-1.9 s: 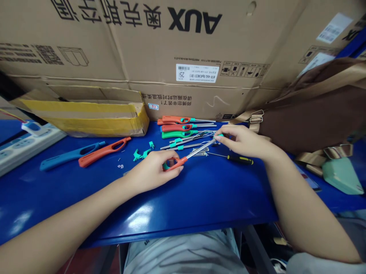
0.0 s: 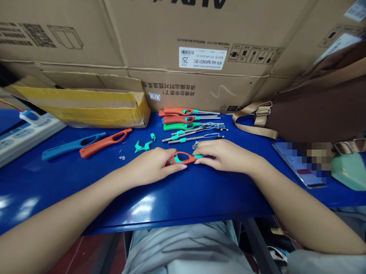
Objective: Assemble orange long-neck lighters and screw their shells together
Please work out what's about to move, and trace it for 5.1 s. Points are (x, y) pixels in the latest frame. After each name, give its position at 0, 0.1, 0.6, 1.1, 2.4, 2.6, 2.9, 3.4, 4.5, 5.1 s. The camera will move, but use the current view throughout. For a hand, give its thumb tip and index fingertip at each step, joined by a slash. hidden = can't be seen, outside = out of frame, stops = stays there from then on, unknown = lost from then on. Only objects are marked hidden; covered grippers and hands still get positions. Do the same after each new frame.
orange long-neck lighter: (183, 158) (183, 157) (185, 160) (185, 158) (184, 161) (184, 162) (184, 163) (184, 163) (206, 168) (213, 170)
teal plastic collar: (198, 157) (199, 156) (198, 160) (197, 157) (194, 158) (193, 161) (191, 161) (193, 161) (220, 164) (228, 166)
black and yellow screwdriver: (243, 153) (243, 153) (243, 153) (243, 153) (243, 153) (243, 153) (243, 153) (243, 153) (231, 151) (217, 137)
left hand: (187, 166)/(173, 167) (188, 165)/(174, 167) (188, 167)/(174, 166) (188, 166)/(175, 165) (189, 166)/(183, 161) (188, 166)/(180, 164) (186, 166)/(178, 167) (188, 166)/(179, 166) (180, 177)/(182, 168) (189, 182)/(190, 166)
right hand: (197, 162)/(194, 161) (198, 161)/(195, 160) (196, 165)/(195, 165) (195, 164)/(194, 162) (194, 162)/(196, 161) (194, 164)/(197, 164) (193, 164)/(195, 164) (194, 164)/(195, 164) (230, 152)/(230, 147) (220, 143)/(219, 142)

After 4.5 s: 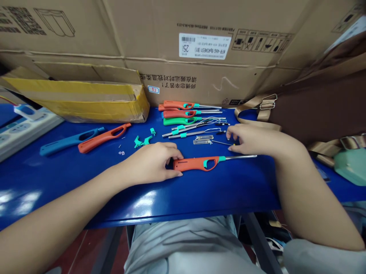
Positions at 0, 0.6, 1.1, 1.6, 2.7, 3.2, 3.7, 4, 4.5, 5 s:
teal plastic collar: (222, 159) (230, 161) hidden hidden hidden hidden hidden hidden hidden hidden
black and yellow screwdriver: (233, 145) (219, 131) (195, 140) (198, 140) (199, 142) (200, 143) (199, 141) (208, 143) (199, 144) (201, 143)
tiny silver screw: hidden hidden hidden hidden hidden hidden hidden (176, 141) (191, 158) (192, 154)
left hand: (180, 172)/(182, 163) (190, 177)/(190, 161) (188, 163)/(186, 160) (123, 135)/(125, 128) (119, 143)/(118, 143) (120, 141)/(121, 142) (136, 132)/(136, 133) (175, 143)/(173, 144) (193, 156)/(190, 160) (193, 152)/(192, 155)
right hand: (232, 147)/(231, 142) (221, 138)/(221, 137) (200, 145)/(193, 141) (203, 143)/(198, 141) (204, 145)/(198, 143) (205, 146)/(198, 143) (203, 145)/(196, 141) (209, 149)/(205, 148) (194, 156)/(196, 158) (193, 154)/(194, 159)

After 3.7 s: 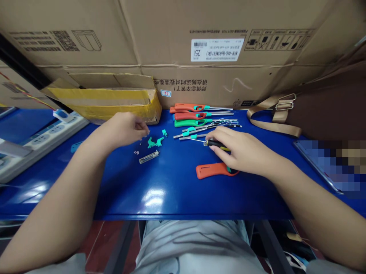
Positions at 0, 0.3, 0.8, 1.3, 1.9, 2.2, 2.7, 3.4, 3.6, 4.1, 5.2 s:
black and yellow screwdriver: (212, 142) (221, 145) (215, 148) (217, 147) (218, 150) (218, 151) (217, 153) (218, 140) (222, 146) (220, 154) (237, 126)
tiny silver screw: hidden (187, 142) (202, 159) (203, 155) (206, 162) (206, 165) (205, 166) (204, 155) (204, 157) (201, 154) (201, 159)
left hand: (150, 133)/(150, 134) (187, 144)/(184, 145) (204, 158)/(201, 161) (205, 153)/(203, 156) (204, 163)/(205, 159) (204, 165)/(205, 160) (207, 165)/(205, 159) (205, 155)/(200, 154) (206, 159)/(203, 152) (204, 157)/(200, 155) (202, 157)/(199, 158)
right hand: (214, 147)/(207, 142) (220, 151)/(216, 150) (205, 158)/(207, 159) (204, 155)/(205, 161) (208, 164)/(209, 165) (208, 165)/(208, 166) (206, 169)/(207, 167) (210, 150)/(206, 139) (218, 157)/(212, 145) (219, 171)/(212, 156) (220, 130)/(224, 128)

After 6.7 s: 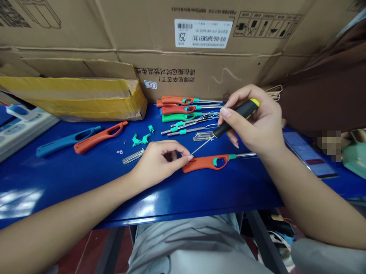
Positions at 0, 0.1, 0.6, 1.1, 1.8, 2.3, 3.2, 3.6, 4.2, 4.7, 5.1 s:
black and yellow screwdriver: (223, 128) (223, 129) (224, 123) (215, 139) (209, 138) (208, 141) (208, 145) (208, 145) (208, 147) (208, 150) (209, 153)
tiny silver screw: (190, 156) (190, 156) (191, 160) (193, 166) stops
left hand: (193, 157)/(190, 158) (193, 157)/(190, 158) (195, 173)/(193, 153) (195, 175)/(196, 164) (197, 177)/(196, 166) stops
right hand: (217, 112)/(230, 109) (215, 115)/(230, 113) (224, 107)/(227, 98) (208, 127)/(217, 119) (196, 136)/(207, 126) (202, 146)/(201, 116) (220, 144)/(201, 115) (221, 142)/(200, 122) (208, 155)/(199, 134) (215, 158)/(206, 129) (220, 157)/(202, 133)

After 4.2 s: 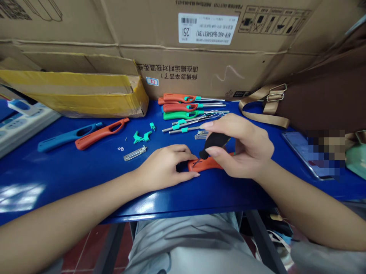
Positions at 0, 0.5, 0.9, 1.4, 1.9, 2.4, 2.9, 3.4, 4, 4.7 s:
black and yellow screwdriver: (211, 145) (212, 148) (213, 150) (209, 148) (208, 147) (209, 145) (208, 146) (204, 146) (203, 150) (202, 147)
right hand: (211, 152)/(203, 131) (219, 156)/(211, 125) (224, 155)/(206, 129) (222, 151)/(204, 124) (212, 151)/(201, 128) (202, 156)/(199, 127) (203, 156)/(196, 128) (209, 153)/(192, 129) (211, 156)/(195, 137) (210, 155)/(192, 134)

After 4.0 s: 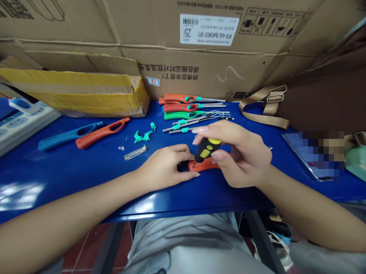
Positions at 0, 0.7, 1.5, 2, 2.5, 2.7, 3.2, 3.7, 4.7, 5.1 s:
orange long-neck lighter: (212, 164) (212, 164) (198, 166) (196, 166) (197, 166) (208, 165) (208, 165) (211, 163) (208, 165) (199, 167)
right hand: (212, 156)/(196, 137) (211, 155)/(193, 134) (199, 167)/(193, 139) (200, 164)/(196, 140) (198, 169)/(191, 144) (208, 165)/(191, 145) (208, 161)/(195, 137) (210, 153)/(193, 134) (203, 160)/(193, 138) (202, 164)/(190, 140)

